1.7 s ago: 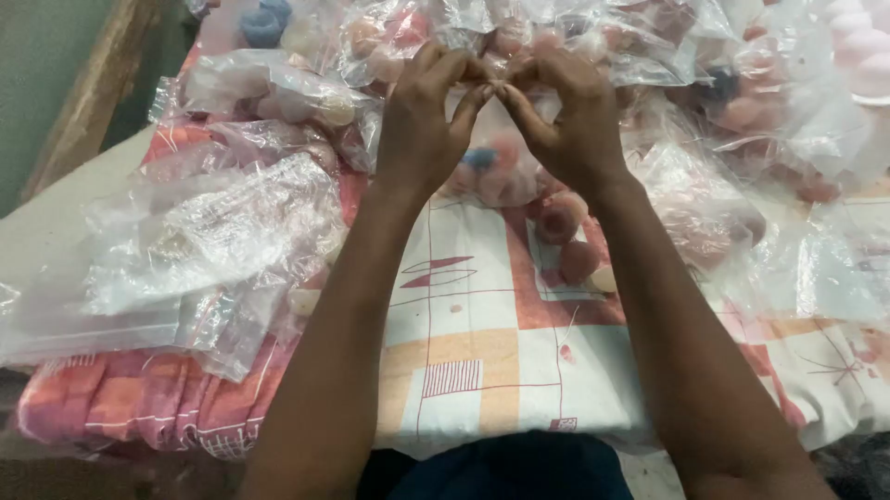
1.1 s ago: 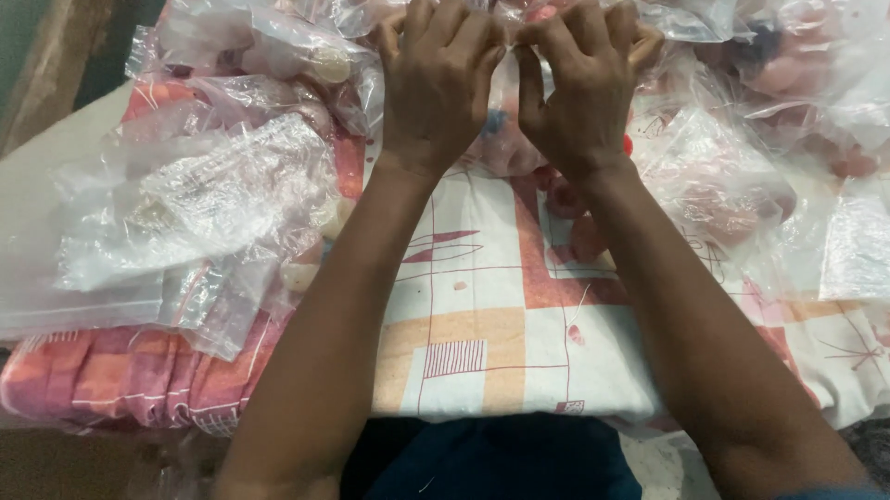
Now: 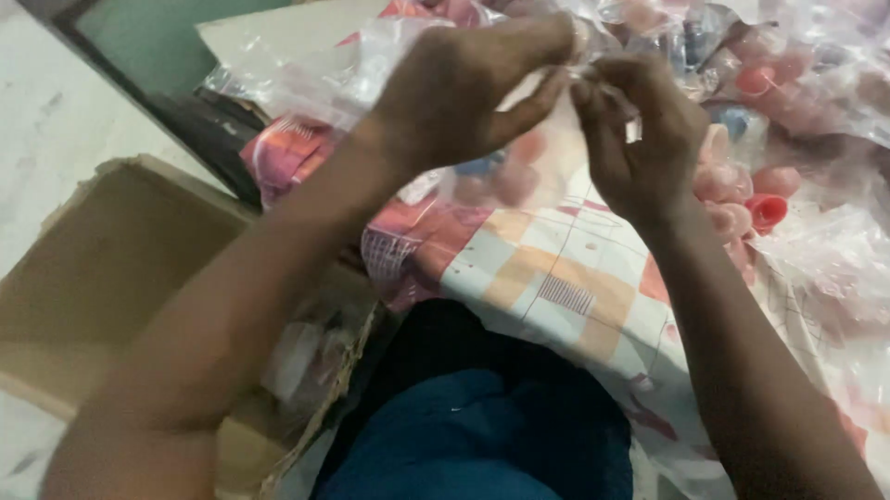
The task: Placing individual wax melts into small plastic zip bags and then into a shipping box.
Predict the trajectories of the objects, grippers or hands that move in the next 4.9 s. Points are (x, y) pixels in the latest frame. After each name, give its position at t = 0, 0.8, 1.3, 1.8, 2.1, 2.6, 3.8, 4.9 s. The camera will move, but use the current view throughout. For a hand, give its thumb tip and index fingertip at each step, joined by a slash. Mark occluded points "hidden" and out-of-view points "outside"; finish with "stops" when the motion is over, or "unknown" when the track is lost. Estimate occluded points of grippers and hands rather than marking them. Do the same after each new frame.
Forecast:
zip bag of pink and blue wax melts: (517, 150) (278, 398) (313, 362) (313, 362) hidden hidden hidden hidden
zip bag of pink and cream wax melts: hidden hidden hidden hidden hidden (709, 108) (668, 102) (658, 129)
left hand: (554, 86)/(554, 56) (273, 394)/(273, 379) (429, 143)/(431, 129) (716, 113)/(729, 85) (691, 96)/(709, 75) (704, 57)/(717, 36) (722, 40)/(701, 23) (722, 91)/(726, 66)
right hand: (586, 89)/(599, 86) (305, 356)/(296, 362) (419, 155)/(413, 144) (716, 127)/(741, 81) (700, 114)/(720, 84) (765, 84)/(757, 86) (740, 70)/(724, 78) (723, 95)/(717, 102)

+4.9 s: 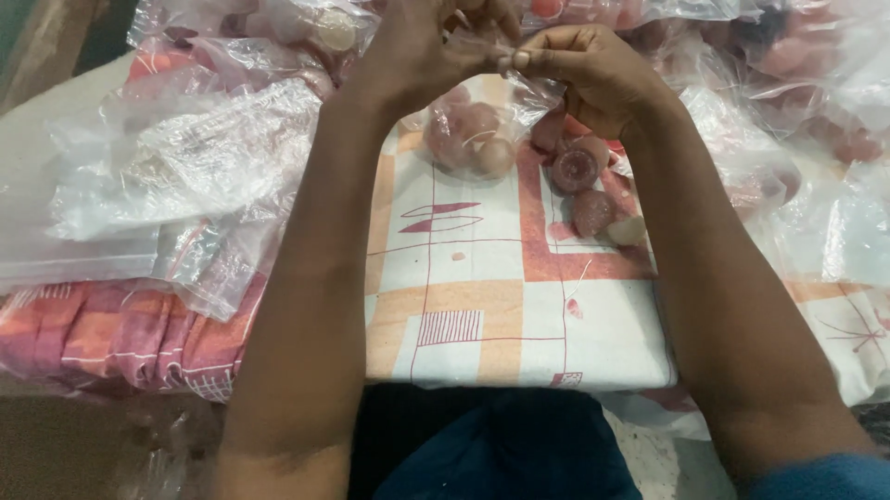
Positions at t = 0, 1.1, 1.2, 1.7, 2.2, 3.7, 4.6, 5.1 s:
zip bag of pink and cream wax melts: (480, 118) (485, 113) (485, 113) (482, 111) (484, 110) (480, 110) (492, 106) (498, 99)
left hand: (517, 59)/(508, 31) (520, 52)/(514, 33) (517, 49)/(516, 33) (518, 62)/(512, 43) (520, 60)/(517, 45) (527, 40)/(490, 32) (521, 21)/(470, 34) (526, 20)/(484, 11)
right hand: (524, 57)/(523, 63) (534, 42)/(522, 56) (531, 46)/(522, 56) (533, 51)/(525, 58) (535, 47)/(521, 56) outside/(523, 24) (539, 21)/(537, 67) (549, 10)/(543, 54)

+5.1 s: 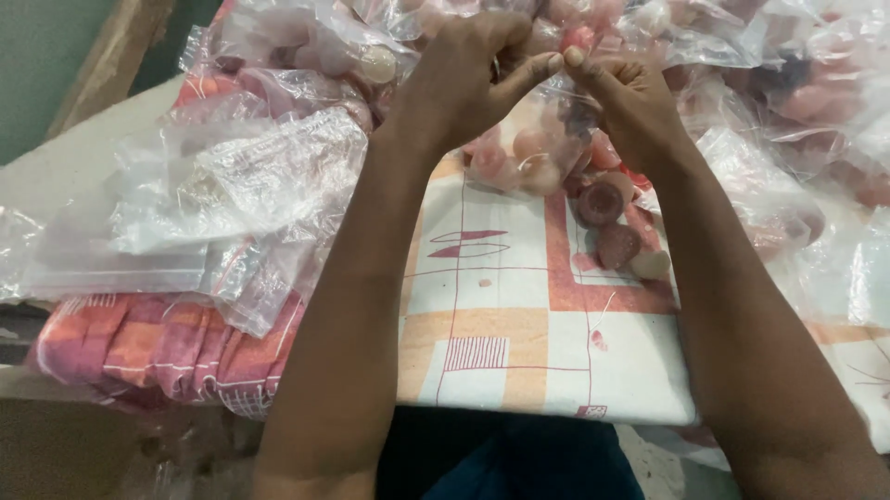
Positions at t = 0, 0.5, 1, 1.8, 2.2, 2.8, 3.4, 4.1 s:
zip bag of pink and cream wax melts: (526, 133) (540, 122) (539, 124) (603, 79) (605, 120) (600, 128) (570, 101) (546, 134)
small peach wax melt: hidden hidden hidden hidden hidden (599, 178) (583, 243) (583, 243)
left hand: (558, 64)/(518, 54) (528, 67)/(518, 51) (541, 64)/(531, 44) (574, 62)/(561, 31) (600, 66)/(634, 25) (604, 45)/(602, 27) (518, 34)/(512, 17) (562, 208)/(582, 32)
right hand: (578, 54)/(569, 93) (598, 53)/(593, 76) (596, 96)/(600, 100) (714, 13)/(624, 69) (669, 59)/(606, 93) (655, 71)/(609, 100) (668, 114)/(606, 102) (609, 93)/(559, 109)

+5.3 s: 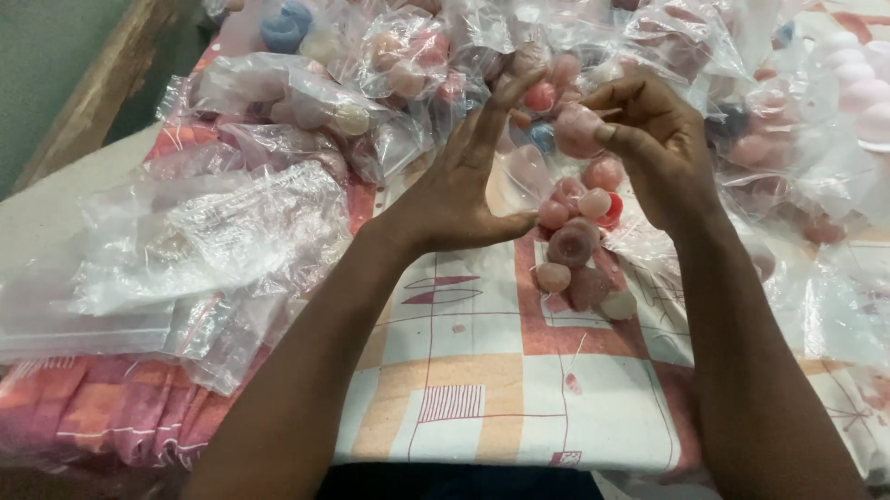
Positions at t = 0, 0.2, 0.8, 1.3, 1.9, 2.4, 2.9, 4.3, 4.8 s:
zip bag of pink and cream wax melts: (506, 169) (508, 170) (512, 176) (511, 174) (513, 177) (508, 178) (512, 176) (465, 198) (486, 198)
red heart-shaped wax melt: (609, 208) (609, 208) (609, 208) (609, 208) (609, 208) (609, 208) (609, 208) (609, 208) (594, 122)
large pink wax melt: (578, 131) (556, 258) stops
mauve round hollow wax melt: (570, 246) (570, 246) (570, 246) (570, 246) (585, 172) (567, 201) (572, 221) stops
dusky pink textured wax melt: (590, 287) (590, 287) (590, 287) (590, 287) (590, 287) (590, 287) (596, 282) (466, 201) (486, 202)
left hand: (542, 219)/(530, 74) (526, 216)/(524, 67) (527, 220)/(535, 76) (526, 219)/(531, 74) (533, 224)/(536, 75) (527, 225)/(534, 78) (530, 222)/(528, 79) (470, 152)/(475, 150) (521, 162)/(518, 153)
right hand: (599, 136)/(595, 107) (590, 147)/(583, 154) (580, 184)/(578, 158) (596, 242)/(598, 213) (601, 179)/(581, 157) (578, 223)/(579, 181) (601, 289)/(595, 270) (603, 193)/(597, 172) (597, 129)/(600, 103)

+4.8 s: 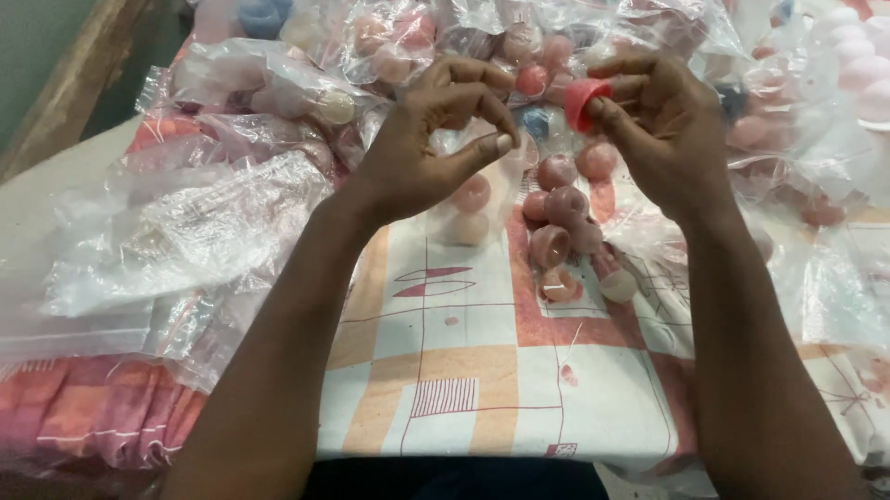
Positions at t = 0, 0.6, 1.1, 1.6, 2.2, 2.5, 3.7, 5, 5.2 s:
zip bag of pink and cream wax melts: (476, 187) (494, 215) (500, 213) (502, 219) (516, 204) (509, 208) (549, 147) (550, 115) (553, 113)
red heart-shaped wax melt: (585, 104) (485, 193) (527, 208) (518, 229) (519, 232) (512, 228) (534, 183) (527, 245) (527, 245)
large pink wax melt: (549, 246) (549, 246) (549, 246) (549, 246) (549, 246) (549, 246) (549, 246) (602, 208) (671, 102)
dusky pink textured wax melt: (471, 192) (480, 230) (490, 219) (479, 238) hidden hidden (514, 131) (495, 102) (495, 104)
left hand: (510, 149)/(507, 139) (512, 168)/(510, 153) (505, 154)/(502, 144) (516, 155)/(500, 150) (505, 256)/(504, 151) (487, 259)/(491, 183) (533, 131)/(497, 94) (472, 87)/(495, 98) (466, 94)/(492, 104)
right hand: (589, 112)/(592, 84) (568, 130)/(525, 146) (543, 169)/(539, 177) (529, 190)/(550, 201) (529, 220)/(540, 209) (534, 213)/(543, 203) (554, 192)/(543, 161) (629, 206)/(604, 189) (685, 122)/(669, 91)

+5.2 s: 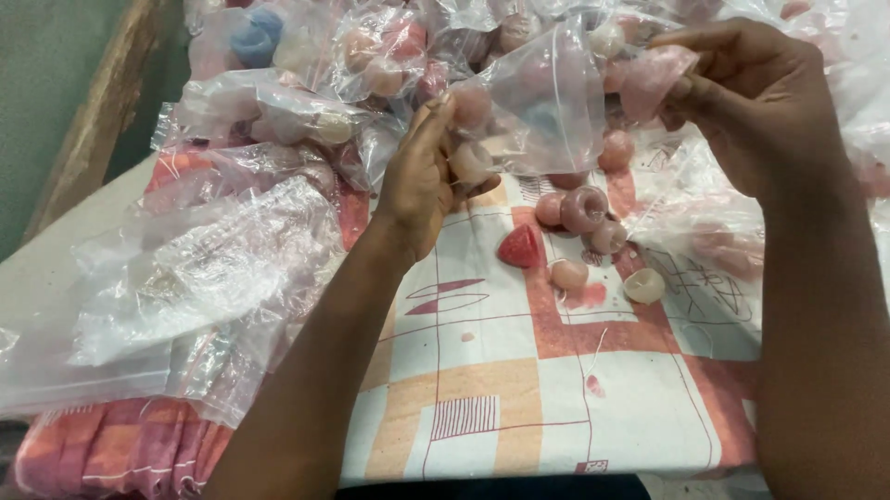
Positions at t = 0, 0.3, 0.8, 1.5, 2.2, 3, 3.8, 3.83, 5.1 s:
zip bag of pink and cream wax melts: (534, 106) (538, 111) (548, 130) (517, 162) (501, 153) (498, 179) (495, 175) (494, 176) (474, 178)
large pink wax melt: (651, 81) (603, 97) (551, 136) (531, 175) (514, 162) (515, 196) (513, 194) (512, 194) (502, 179)
dusky pink textured wax melt: (470, 106) (477, 112) (498, 134) (495, 210) (493, 203) (470, 212) (468, 210) (467, 210) (460, 214)
left hand: (439, 99)/(472, 104) (454, 108)/(477, 115) (471, 119)/(508, 122) (478, 118)/(479, 102) (489, 141)/(475, 127) (462, 156)/(455, 134) (464, 135)/(454, 138) (465, 136)/(456, 137) (472, 135)/(470, 125)
right hand: (671, 100)/(652, 68) (621, 101)/(629, 74) (602, 112)/(589, 115) (571, 115)/(571, 91) (563, 136)/(556, 105) (560, 146)/(555, 135) (553, 143)/(565, 140) (552, 143)/(563, 140) (491, 121)/(491, 123)

